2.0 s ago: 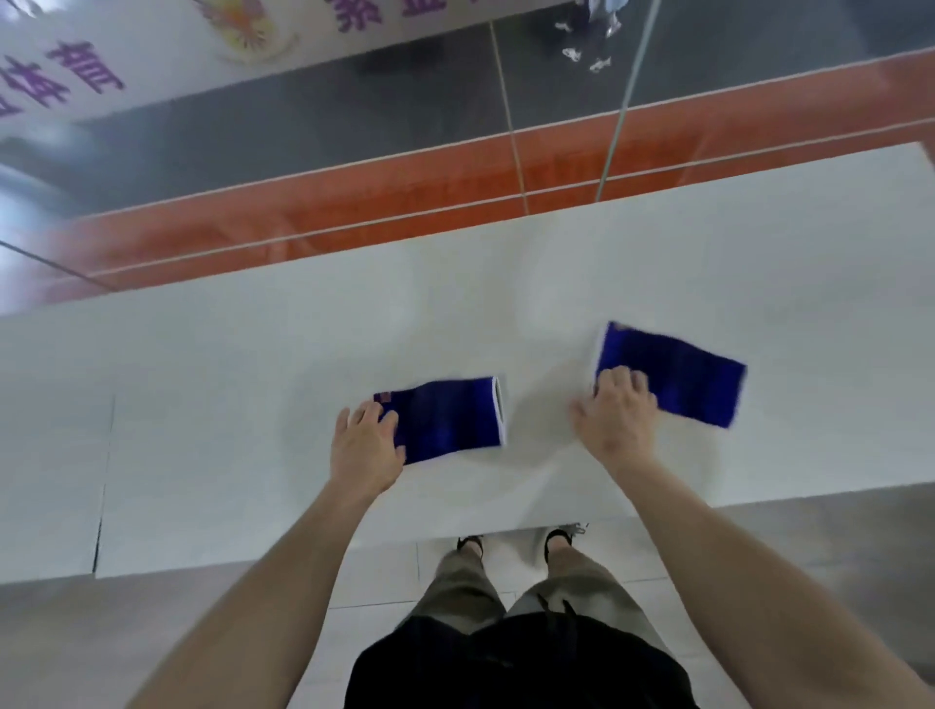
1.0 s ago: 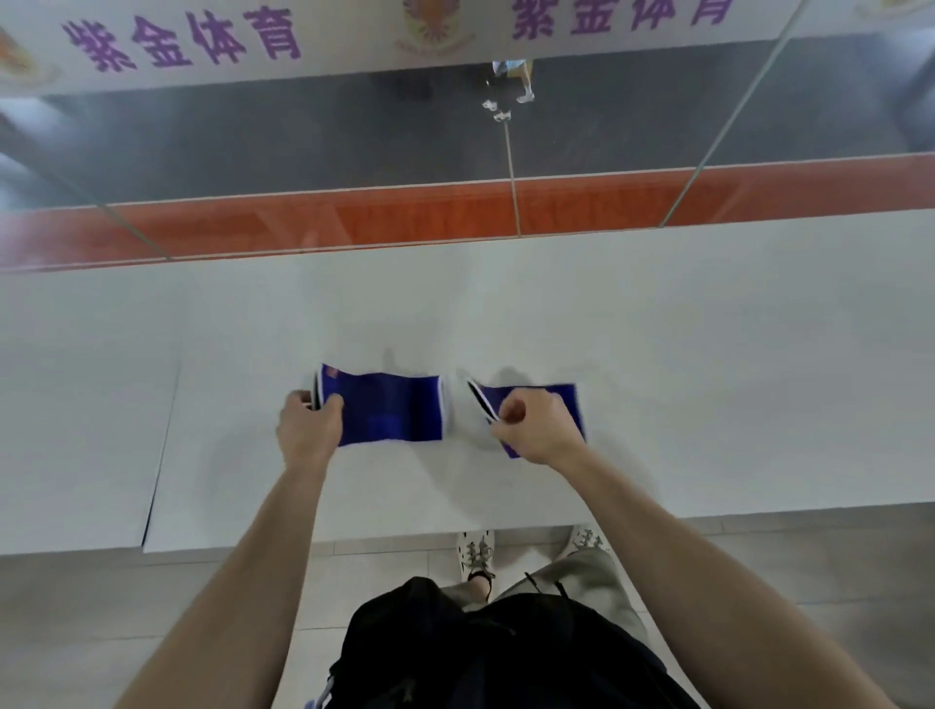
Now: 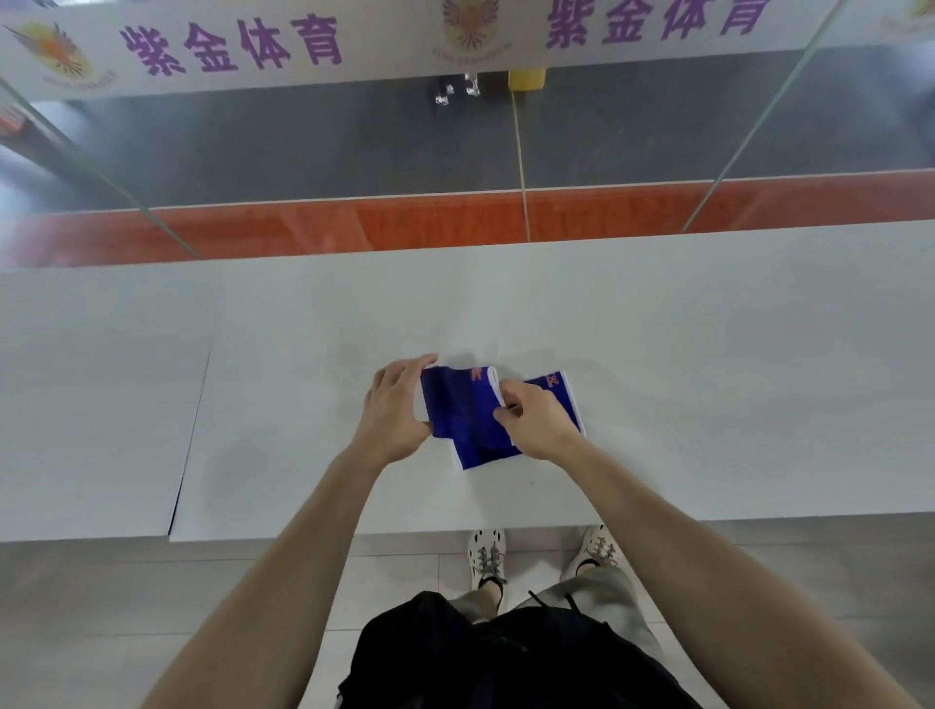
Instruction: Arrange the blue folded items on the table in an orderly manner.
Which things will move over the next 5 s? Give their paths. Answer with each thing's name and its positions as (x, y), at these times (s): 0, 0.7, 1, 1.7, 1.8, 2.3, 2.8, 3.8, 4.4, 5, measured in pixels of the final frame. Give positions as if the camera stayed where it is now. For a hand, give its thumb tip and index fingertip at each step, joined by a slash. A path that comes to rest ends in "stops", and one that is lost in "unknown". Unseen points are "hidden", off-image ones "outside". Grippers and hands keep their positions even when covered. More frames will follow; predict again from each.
blue fabric sleeve with white trim: (462, 402) (546, 450) (540, 426) (542, 431) (544, 430) (496, 416) (487, 390) (501, 430) (451, 493) (216, 588)
blue fabric sleeve with white trim: (519, 422) (519, 422) hidden hidden hidden (508, 411) hidden hidden (485, 538) hidden
left hand: (430, 424)/(434, 364) (489, 441)/(478, 447) (489, 433)/(477, 439) (515, 452)/(493, 415) (514, 448)/(486, 415) (473, 417)/(460, 416) (433, 385)/(447, 381) (471, 390)/(477, 391) (406, 490)/(425, 484) (156, 589)/(137, 548)
right hand: (506, 411)/(508, 420) (620, 426)/(610, 423) (606, 387)/(597, 384) (574, 426)/(589, 410) (578, 425)/(589, 420) (538, 424)/(551, 419) (548, 399)/(550, 388) (529, 416)/(539, 407) (469, 436)/(460, 442) (211, 567)/(219, 542)

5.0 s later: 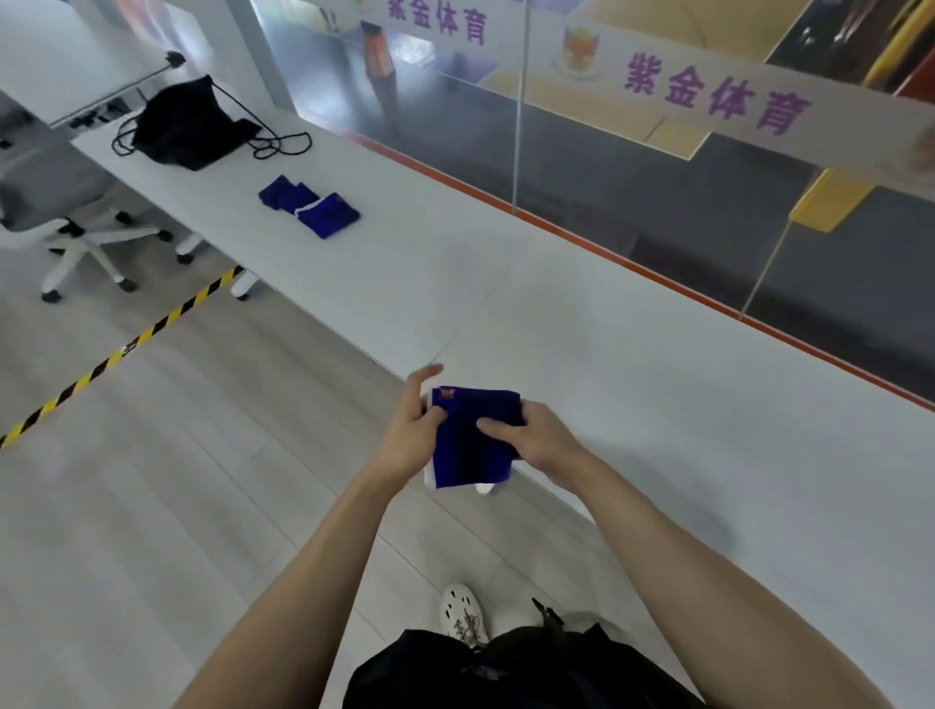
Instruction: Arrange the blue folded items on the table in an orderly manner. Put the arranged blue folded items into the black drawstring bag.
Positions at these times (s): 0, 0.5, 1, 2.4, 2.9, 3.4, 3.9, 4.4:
blue fabric sleeve with white trim: (473, 436) (415, 348) (381, 259) (370, 242) (359, 237) stops
black drawstring bag: (190, 126) (190, 126) (190, 126) (190, 126) (190, 126) (190, 126) (185, 135) (195, 160)
left hand: (439, 408)/(445, 376) (372, 321)/(382, 359) (319, 306)/(327, 316) (330, 237)/(349, 222) (312, 212)/(328, 217) (186, 136)/(193, 139) (158, 129)/(173, 132) (201, 150)/(229, 145)
right hand: (478, 420)/(480, 409) (416, 346)/(426, 333) (388, 255)/(399, 249) (347, 253)/(369, 235) (334, 232)/(351, 240) (219, 144)/(231, 148) (186, 154)/(196, 153) (189, 165)/(208, 182)

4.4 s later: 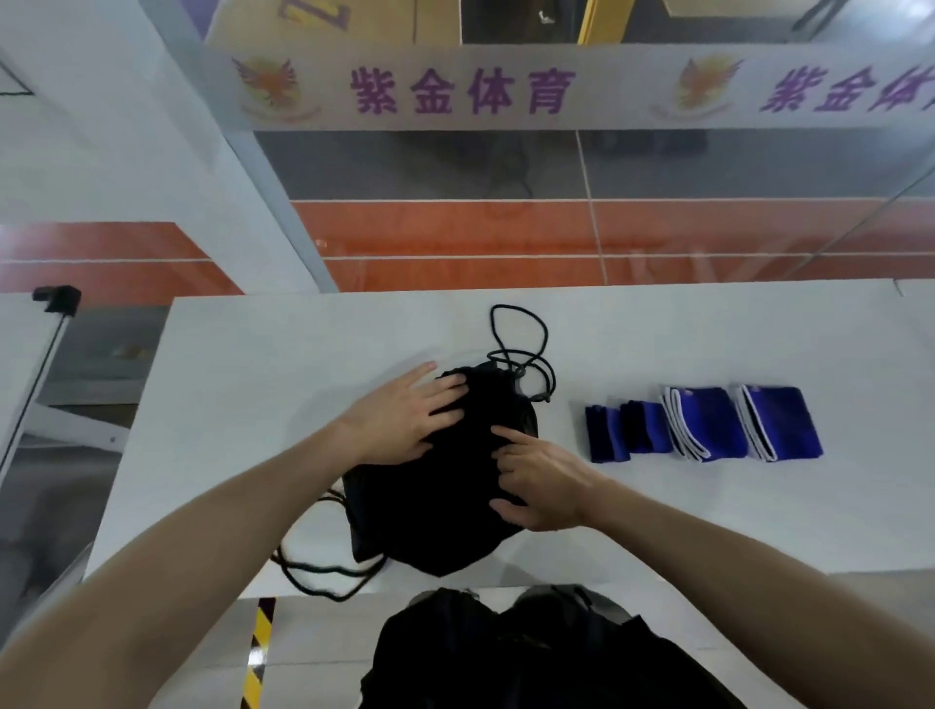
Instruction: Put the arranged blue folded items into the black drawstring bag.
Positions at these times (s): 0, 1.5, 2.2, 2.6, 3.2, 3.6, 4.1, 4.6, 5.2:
small blue wristband: (606, 433) (606, 433) (609, 444) (567, 445) (471, 442) (457, 452) (504, 446) (502, 454) (523, 460)
small blue wristband: (646, 427) (646, 427) (663, 425) (590, 442) (481, 448) hidden hidden hidden hidden
black drawstring bag: (438, 471) (475, 453) (475, 453) (475, 453) (475, 453) (475, 453) (463, 458) (470, 467) (485, 478)
left hand: (427, 447)/(455, 408) (601, 413)/(588, 393) (617, 445)/(588, 427) (552, 398)/(552, 412) (467, 420)/(443, 412) (459, 450)/(405, 416) (491, 449)/(469, 448) (487, 461)/(467, 461) (511, 472)/(514, 453)
right hand: (495, 497)/(521, 494) (657, 412)/(643, 386) (677, 431)/(685, 421) (594, 428)/(579, 407) (477, 457)/(483, 442) (530, 412)/(558, 395) (533, 438)/(547, 425) (551, 454)/(558, 467) (582, 446)/(587, 461)

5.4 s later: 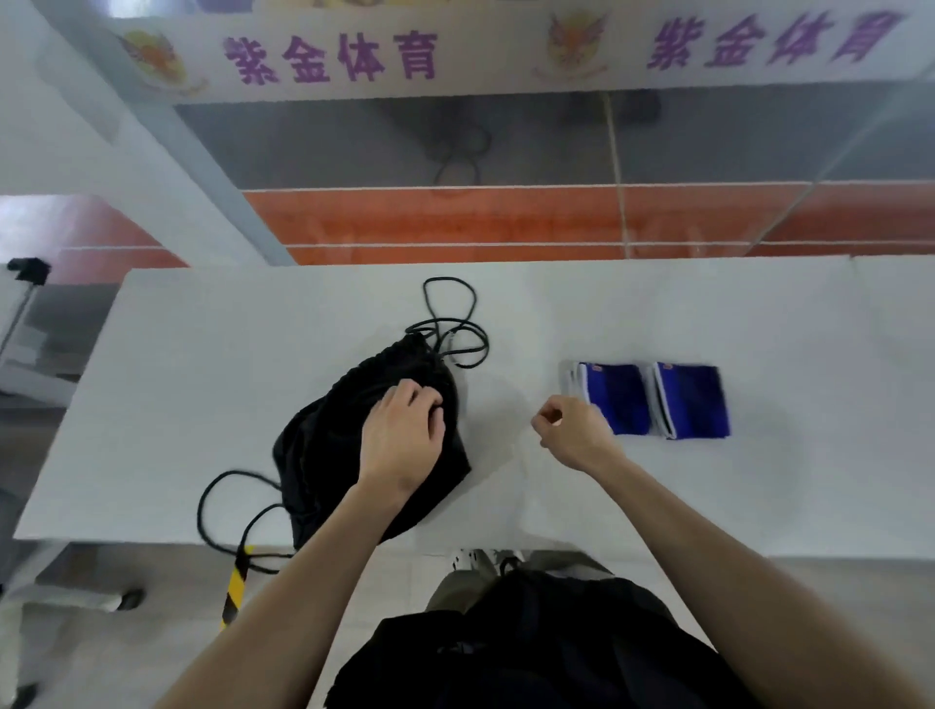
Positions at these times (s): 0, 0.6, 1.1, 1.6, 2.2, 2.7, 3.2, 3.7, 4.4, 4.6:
blue fabric sleeve with white trim: (691, 401) (684, 397) (629, 373) (589, 408) (435, 404) (368, 440) (369, 430) (360, 435) (359, 430) (375, 440)
folded blue sleeve bundle with white trim: (611, 398) (611, 398) (611, 398) (588, 421) (427, 417) (347, 427) hidden hidden hidden hidden
small blue wristband: (411, 427) (424, 434) stops
black drawstring bag: (368, 441) (368, 441) (368, 441) (368, 441) (368, 441) (368, 441) (398, 443) (400, 445) (384, 447) (392, 447)
left hand: (434, 410)/(433, 405) (585, 429)/(598, 413) (540, 455)/(539, 435) (583, 401)/(567, 436) (416, 401)/(398, 398) (349, 427)/(329, 436) (348, 422)/(339, 427) (319, 443)/(321, 444) (341, 467)/(297, 465) (325, 479)/(315, 485)
right hand: (538, 418)/(541, 428) (675, 418)/(730, 388) (645, 370)/(649, 364) (596, 419)/(614, 419) (447, 411)/(446, 394) (425, 473)/(407, 440) (389, 483)/(367, 444) (373, 482)/(352, 445) (374, 397)/(380, 386) (431, 373)/(446, 329)

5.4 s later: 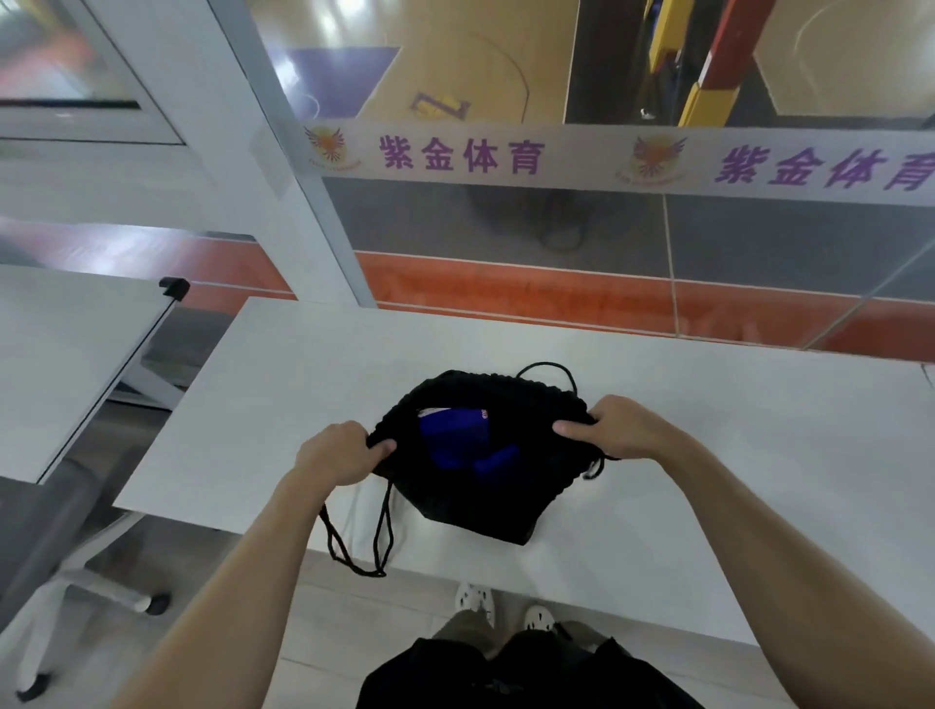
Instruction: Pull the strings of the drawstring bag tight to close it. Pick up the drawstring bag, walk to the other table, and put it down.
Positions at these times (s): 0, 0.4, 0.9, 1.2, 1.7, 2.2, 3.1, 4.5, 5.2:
black drawstring bag: (481, 453) (468, 428) (448, 459) (445, 462) (438, 451) (455, 415) (471, 454) (667, 504) outside
left hand: (394, 439)/(360, 463) (364, 341)/(323, 376) (372, 441)/(373, 390) (372, 505)/(377, 415) (370, 406)/(371, 414) (364, 291)/(361, 297) (410, 403)/(418, 403) (739, 493)/(731, 451) unknown
right hand: (556, 424)/(610, 434) (555, 345)/(596, 396) (554, 444)/(564, 447) (472, 507)/(520, 478) (494, 495)/(512, 494) (596, 339)/(625, 405) (554, 454)/(581, 462) (752, 621)/(779, 603) outside

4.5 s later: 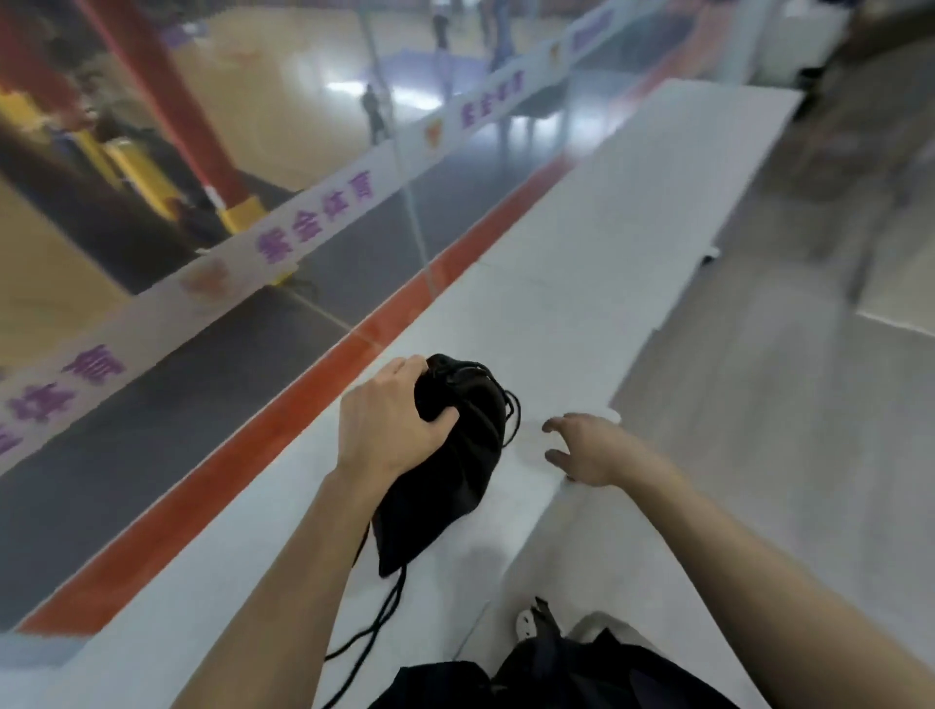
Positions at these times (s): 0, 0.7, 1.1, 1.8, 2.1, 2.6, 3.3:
black drawstring bag: (441, 453) outside outside hidden hidden hidden hidden
left hand: (455, 404)/(429, 390) outside unknown
right hand: (548, 450)/(548, 426) outside unknown

